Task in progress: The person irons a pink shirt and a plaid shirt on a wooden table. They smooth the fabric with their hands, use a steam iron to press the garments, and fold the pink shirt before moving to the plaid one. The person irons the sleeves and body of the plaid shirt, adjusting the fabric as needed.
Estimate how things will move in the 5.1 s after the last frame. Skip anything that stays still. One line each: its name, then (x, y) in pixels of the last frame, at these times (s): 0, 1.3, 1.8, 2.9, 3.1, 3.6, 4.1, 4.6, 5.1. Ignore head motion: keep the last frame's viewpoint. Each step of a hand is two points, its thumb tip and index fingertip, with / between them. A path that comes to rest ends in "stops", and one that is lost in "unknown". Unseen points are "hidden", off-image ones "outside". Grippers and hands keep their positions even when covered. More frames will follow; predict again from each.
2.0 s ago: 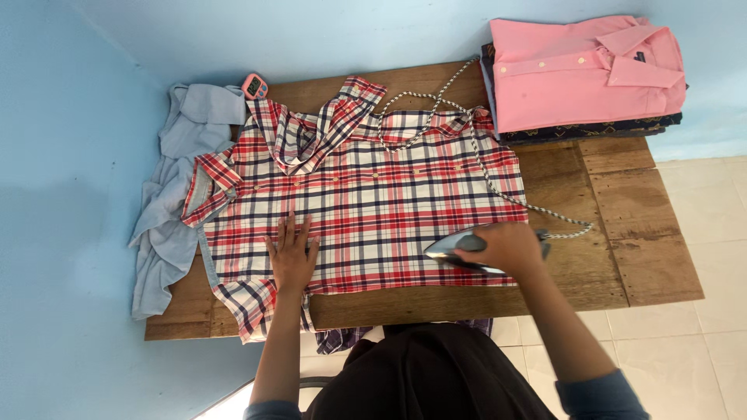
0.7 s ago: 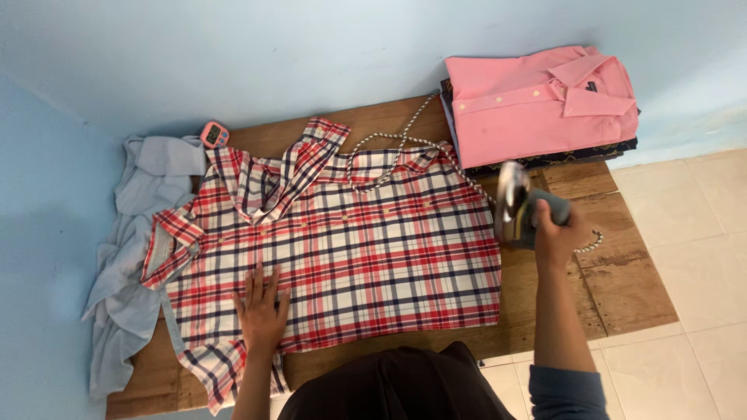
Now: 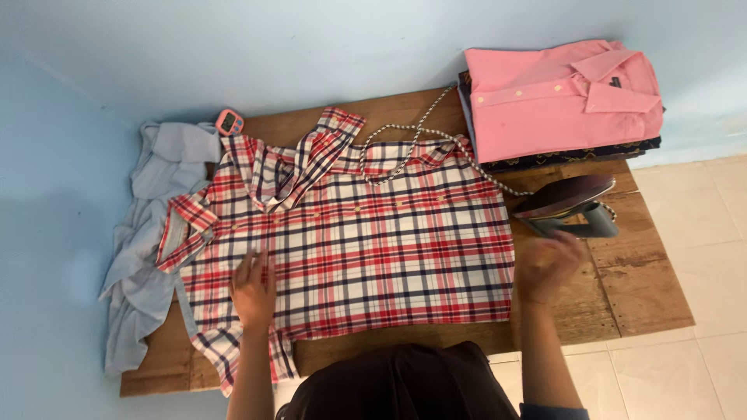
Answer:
red, white and navy plaid shirt: (347, 224) (353, 278) (354, 281) (356, 275) (356, 273) (354, 264) stops
grey corded iron: (566, 207) (566, 207) (566, 207) (566, 207) (566, 207) (566, 207) (559, 187) (522, 184) (298, 267)
left hand: (271, 266)/(264, 253) (278, 314)/(261, 292) (272, 286)/(263, 261) (259, 257)/(219, 216) (255, 260)/(216, 214) (406, 257)/(391, 226) (523, 287)/(520, 260) (372, 280)/(358, 263) (234, 292)/(226, 279)
right hand: (537, 237)/(550, 237) (458, 281)/(471, 252) (453, 238)/(459, 227) (439, 232)/(452, 207) (449, 242)/(461, 215) (565, 236)/(613, 225) (568, 197)/(575, 191) (524, 186)/(551, 174) (278, 268)/(290, 245)

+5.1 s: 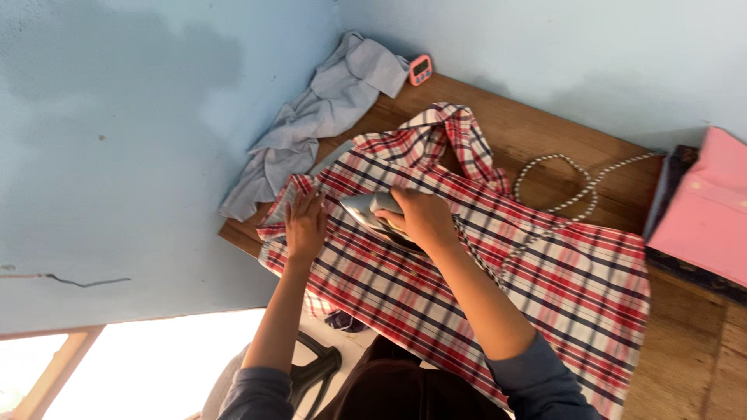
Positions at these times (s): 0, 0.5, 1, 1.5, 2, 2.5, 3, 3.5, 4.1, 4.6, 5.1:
grey corded iron: (394, 222) (360, 192) (363, 185) (371, 197) (371, 197) (371, 197) (371, 197) (366, 187) (365, 198) (367, 186) (417, 230)
left hand: (321, 207)/(321, 193) (318, 197)/(310, 177) (317, 197)/(310, 179) (348, 143)/(354, 131) (436, 148)/(446, 134) (393, 126)/(400, 118) (353, 131)/(366, 115) (309, 169)/(312, 150) (308, 168)/(313, 149) stops
right hand: (376, 211)/(396, 198) (343, 189)/(361, 175) (343, 173)/(363, 157) (576, 221)/(573, 222) (538, 209)/(543, 177) (543, 213)/(560, 200) (566, 208)/(584, 184) (341, 180)/(358, 154) (341, 190)/(348, 173) (341, 181)/(353, 165) (399, 223)/(406, 207)

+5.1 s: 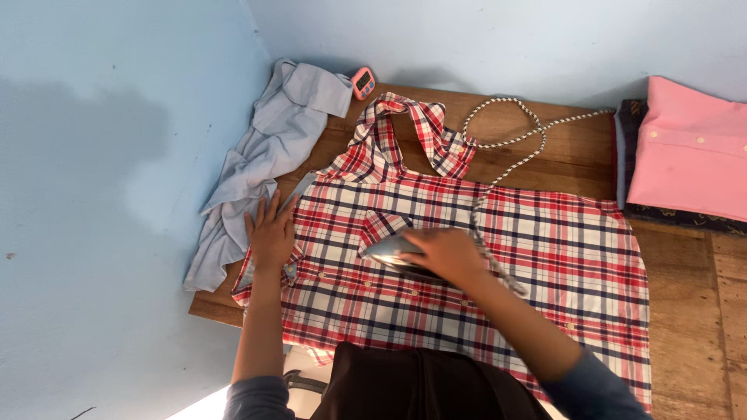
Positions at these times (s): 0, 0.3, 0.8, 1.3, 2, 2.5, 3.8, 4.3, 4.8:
grey corded iron: (418, 255) (487, 268) (479, 244) (456, 222) (455, 223) (456, 223) (480, 229) (482, 234) (493, 241)
left hand: (289, 218)/(295, 197) (291, 219)/(292, 194) (399, 197)/(400, 177) (407, 169)/(407, 166) (400, 194)/(403, 174) stops
right hand: (400, 256)/(402, 236) (470, 272)/(479, 247) (460, 227)/(484, 214) (438, 205)/(459, 189) (438, 206)/(463, 196) (436, 202)/(458, 200) (460, 206)/(485, 211) (466, 213)/(490, 218) (477, 219)/(501, 224)

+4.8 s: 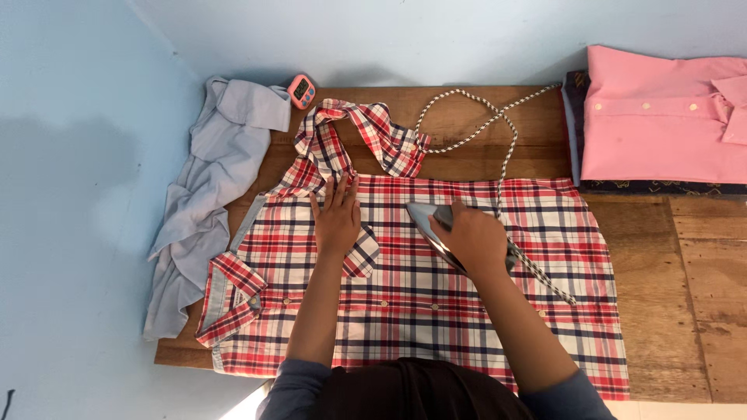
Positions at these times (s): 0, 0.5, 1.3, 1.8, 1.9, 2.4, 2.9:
grey corded iron: (454, 237) (461, 242) (487, 234) (505, 232) (504, 240) (538, 264) (556, 272)
left hand: (355, 202)/(356, 180) (354, 201)/(354, 179) (354, 200)/(354, 177) (355, 200)/(356, 177) (355, 201)/(356, 177) (370, 212)/(361, 189) (396, 229)/(387, 204)
right hand: (431, 219)/(457, 220) (441, 223)/(466, 224) (468, 212)/(495, 219) (484, 210)/(512, 217) (482, 220)/(510, 224) (505, 256)/(529, 248) (524, 272)/(541, 252)

